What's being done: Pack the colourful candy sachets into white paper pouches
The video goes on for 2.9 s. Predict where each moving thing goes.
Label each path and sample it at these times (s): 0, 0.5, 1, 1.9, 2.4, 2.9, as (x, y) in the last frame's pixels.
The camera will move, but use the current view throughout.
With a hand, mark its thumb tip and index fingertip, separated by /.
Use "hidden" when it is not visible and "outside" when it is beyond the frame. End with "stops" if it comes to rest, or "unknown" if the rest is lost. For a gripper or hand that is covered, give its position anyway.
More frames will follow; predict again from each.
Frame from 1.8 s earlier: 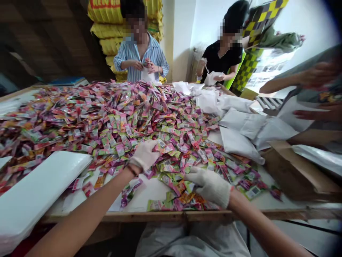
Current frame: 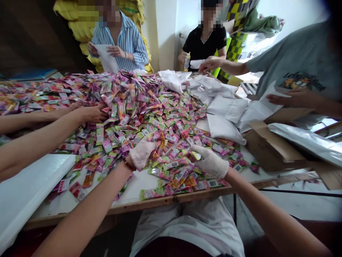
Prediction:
bunch of candy sachets: (158, 146) (183, 178) (159, 158) (163, 148) (156, 151) (162, 156)
bunch of candy sachets: (193, 154) (187, 152) (219, 142) (184, 143) (191, 146) (182, 132)
left hand: (165, 140)/(166, 142) (182, 184)/(182, 180) (157, 168)/(160, 156) (169, 153)/(167, 147) (156, 158)/(159, 152) (158, 160)/(161, 154)
right hand: (190, 160)/(186, 156) (183, 158)/(180, 154) (208, 149)/(209, 144) (187, 150)/(182, 144) (190, 153)/(187, 149) (178, 139)/(175, 134)

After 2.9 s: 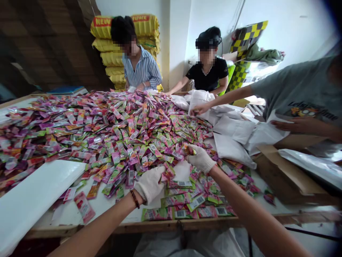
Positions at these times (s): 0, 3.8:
bunch of candy sachets: (168, 173) (179, 150)
bunch of candy sachets: (189, 150) (221, 150)
left hand: (163, 177)/(167, 170) (181, 156)/(179, 148)
right hand: (185, 156)/(182, 151) (216, 156)/(215, 146)

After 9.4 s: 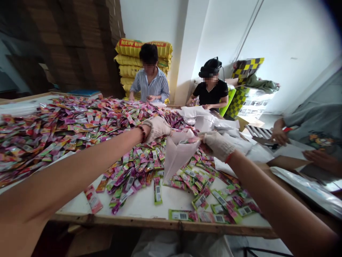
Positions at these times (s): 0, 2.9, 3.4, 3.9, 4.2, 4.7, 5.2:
white paper pouch: (179, 153) (162, 214) (162, 213) (151, 230) (151, 217) (150, 207) (151, 203)
left hand: (176, 135)/(170, 136) (157, 243)/outside (156, 242)/outside (118, 245)/(117, 218) outside/(138, 249) (127, 226)/(128, 222) (157, 255)/(157, 215)

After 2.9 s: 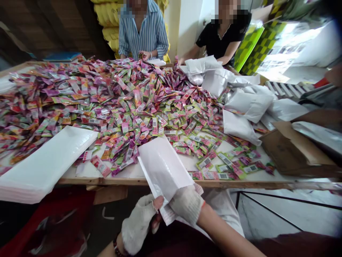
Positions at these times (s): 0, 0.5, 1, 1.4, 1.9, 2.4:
white paper pouch: (166, 173) (165, 173) (156, 187) (155, 177) (154, 169) (155, 165)
left hand: (162, 196)/(160, 216) (160, 197)/(158, 219) (128, 198)/(121, 180) (131, 209)/(144, 202) (133, 185)/(133, 182) (163, 203)/(161, 176)

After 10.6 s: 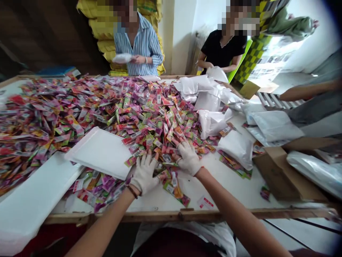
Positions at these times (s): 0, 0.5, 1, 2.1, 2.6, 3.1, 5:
small bunch of candy sachets: hidden hidden (148, 178) (164, 166) (171, 164) (177, 161) (177, 166)
small bunch of candy sachets: hidden hidden (186, 183) (196, 142) (180, 140) (188, 137) (193, 159)
left hand: (163, 176)/(157, 155) (149, 184)/(148, 187) (144, 184)/(149, 177) (163, 170)/(168, 164) unknown
right hand: (176, 156)/(176, 143) (195, 174)/(187, 172) (193, 189)/(184, 185) (190, 147)/(188, 145) (180, 146)/(179, 145) (186, 144)/(185, 138) (193, 165)/(193, 160)

